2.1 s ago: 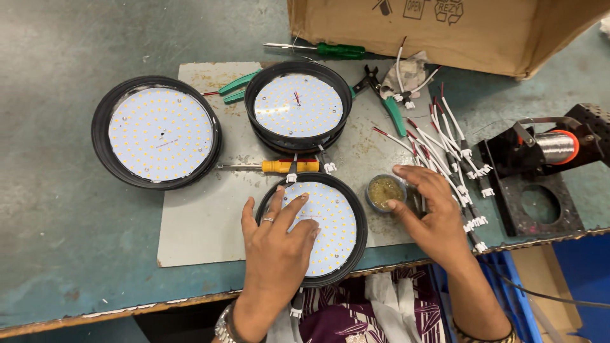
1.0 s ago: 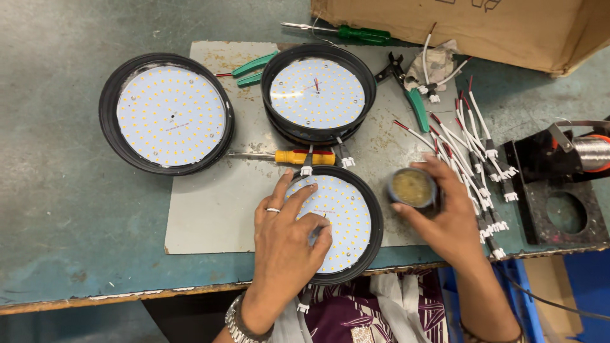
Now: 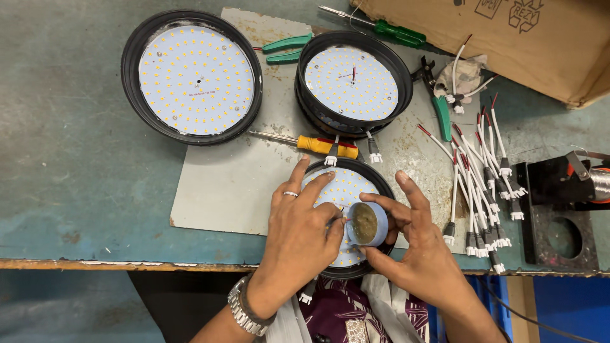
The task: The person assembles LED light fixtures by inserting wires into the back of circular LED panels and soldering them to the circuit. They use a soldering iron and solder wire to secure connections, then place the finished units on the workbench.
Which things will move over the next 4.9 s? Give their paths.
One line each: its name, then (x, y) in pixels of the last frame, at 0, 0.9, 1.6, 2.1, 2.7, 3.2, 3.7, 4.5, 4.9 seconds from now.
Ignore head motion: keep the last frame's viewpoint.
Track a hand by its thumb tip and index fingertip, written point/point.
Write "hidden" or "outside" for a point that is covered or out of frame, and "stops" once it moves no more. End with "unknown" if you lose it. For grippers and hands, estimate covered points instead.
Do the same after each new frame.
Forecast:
small blue tub of flux: (367, 224) (369, 227) (447, 198) (447, 198) stops
blue-handled soldering iron: hidden hidden hidden hidden hidden hidden hidden outside (600, 295)
left hand: (340, 222)/(336, 217) (341, 221)/(333, 216) (336, 225)/(330, 221) (329, 227)/(321, 227) (326, 228)/(319, 227) (321, 225)/(334, 212) (324, 226)/(318, 223) (312, 227)/(306, 224) (326, 230)/(318, 231)
right hand: (366, 250)/(402, 175) (367, 254)/(404, 177) (431, 217)/(510, 169) (415, 211)/(491, 164) (602, 269)/(593, 268) (592, 281)/(579, 278) (586, 280)/(578, 284) outside (592, 309)/(595, 304)

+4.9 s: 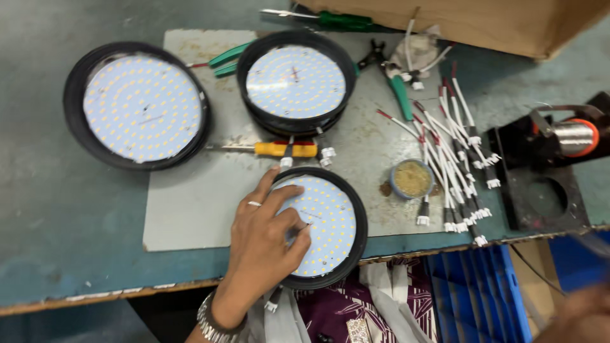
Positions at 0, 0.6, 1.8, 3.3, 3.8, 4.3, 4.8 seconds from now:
round LED panel in black housing: (311, 228) (311, 228) (309, 228) (295, 226) stops
blue-handled soldering iron: (593, 250) (430, 236) (486, 216) (361, 207) (355, 206) (351, 213) (459, 202)
left hand: (304, 229)/(295, 231) (307, 226)/(300, 231) (295, 187)/(293, 172) (300, 214)/(293, 181) (302, 239)/(299, 233) (302, 229)/(290, 225) (290, 236)/(292, 231)
right hand: (586, 265)/(589, 259) (414, 229)/(416, 223) (493, 214)/(498, 211) (347, 233)/(345, 218) (344, 231)/(343, 216) (343, 235)/(338, 222) (394, 221)/(439, 203)

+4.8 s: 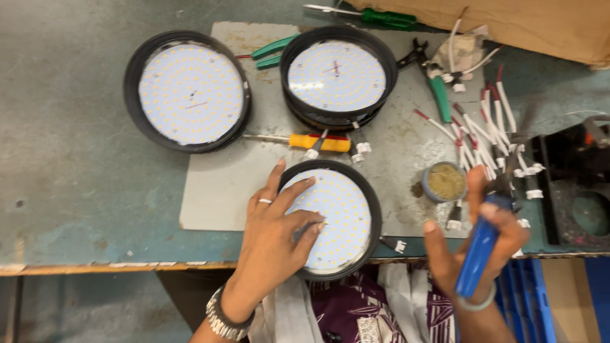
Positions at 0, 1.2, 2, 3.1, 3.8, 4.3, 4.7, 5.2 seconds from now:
small blue tub of flux: (444, 181) (353, 224) (352, 215) (438, 178) (449, 190) stops
blue-handled soldering iron: (496, 210) (392, 189) (403, 170) (521, 170) (464, 245) (455, 244) (464, 238) (450, 240)
left hand: (316, 229)/(318, 224) (326, 224)/(328, 219) (330, 219)/(329, 219) (325, 220)/(321, 223) stops
right hand: (423, 224)/(475, 209) (363, 246)/(378, 200) (372, 242)/(395, 180) (451, 200)/(505, 176) (463, 241)/(455, 230) (447, 240)/(445, 227) (453, 233)/(452, 220) (439, 235)/(442, 219)

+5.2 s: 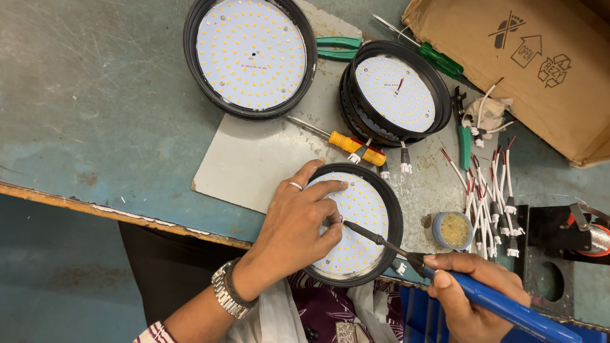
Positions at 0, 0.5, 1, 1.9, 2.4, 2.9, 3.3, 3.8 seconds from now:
round LED panel in black housing: (345, 224) (345, 224) (332, 223) (607, 280) (574, 273) hidden hidden hidden
round LED panel in black housing: (397, 91) (397, 91) (397, 91) (397, 91) (395, 97) (361, 237) (362, 238) (366, 233)
blue-handled soldering iron: (446, 276) (462, 276) outside outside outside (417, 280) (409, 263) (396, 286)
left hand: (336, 225)/(329, 228) (335, 228)/(327, 229) (292, 194)/(289, 166) (586, 324)/(591, 308) (382, 135)/(379, 125) (319, 292)/(326, 278) (358, 243)/(355, 229) (362, 241)/(355, 226)
right hand: (438, 270)/(441, 256) (464, 270)/(467, 262) outside unknown

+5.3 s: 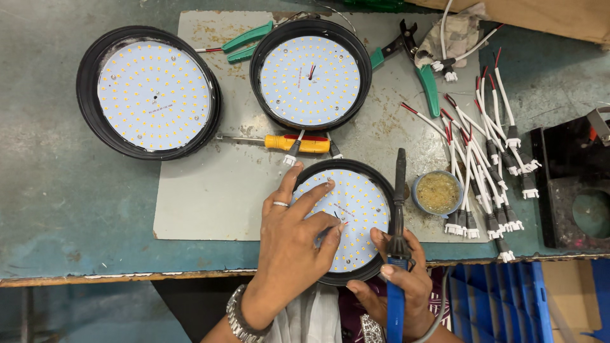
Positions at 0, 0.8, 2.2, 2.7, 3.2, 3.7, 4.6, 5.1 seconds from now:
blue-handled soldering iron: (397, 265) (502, 259) (465, 239) (487, 234) (466, 237) (479, 233) (482, 235) (516, 223)
left hand: (338, 231)/(334, 228) (336, 226)/(332, 228) (335, 219)/(333, 222) (336, 220)/(334, 221) (335, 219)/(333, 222) (337, 221)/(333, 222) (337, 221)/(335, 219) (358, 282)/(348, 243)
right hand: (351, 284)/(387, 267) (510, 258)/(516, 238) (450, 224)/(446, 215) (480, 217)/(475, 208) (451, 223)/(446, 214) (472, 220)/(464, 216) (478, 220)/(470, 211) (534, 218)/(525, 212)

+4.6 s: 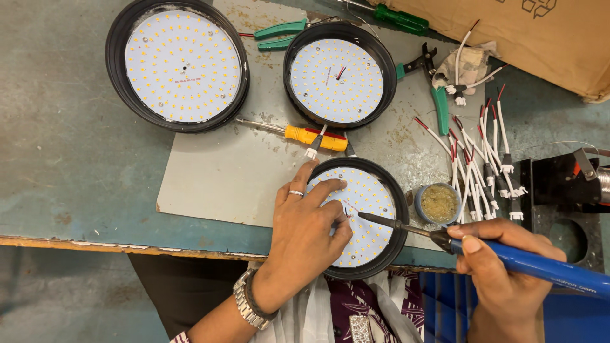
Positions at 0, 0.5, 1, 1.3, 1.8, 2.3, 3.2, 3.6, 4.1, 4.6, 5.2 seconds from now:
round LED panel in black housing: (350, 218) (350, 218) (316, 200) (308, 198) (318, 214) (340, 230) stops
small blue tub of flux: (437, 203) (437, 203) (437, 203) (437, 203) (437, 203) (437, 203) (366, 238) (363, 237) (434, 216) (448, 209) (448, 209)
blue-handled soldering iron: (474, 249) (503, 241) (421, 223) (371, 199) (368, 233) (474, 226) (414, 221) (416, 217) (511, 217) (502, 220) (450, 265)
yellow-handled screwdriver: (294, 132) (294, 132) (294, 132) (319, 137) (310, 134) stops
left hand: (341, 220)/(338, 218) (356, 280)/(351, 242) (261, 185)/(268, 160) (297, 152)/(319, 135) (314, 225)/(317, 215) (331, 237)/(327, 234) (335, 236)/(336, 231) (338, 234)/(337, 232) (335, 233)/(329, 233) stops
right hand: (472, 234)/(465, 225) (520, 238)/(512, 232) (398, 246)/(409, 218) (351, 217)/(361, 197) (359, 243)/(359, 231) (412, 238)/(463, 224) (363, 267)/(403, 226) (364, 267)/(402, 222) (424, 243)/(504, 218) (458, 227)/(500, 212) (441, 260)/(446, 244)

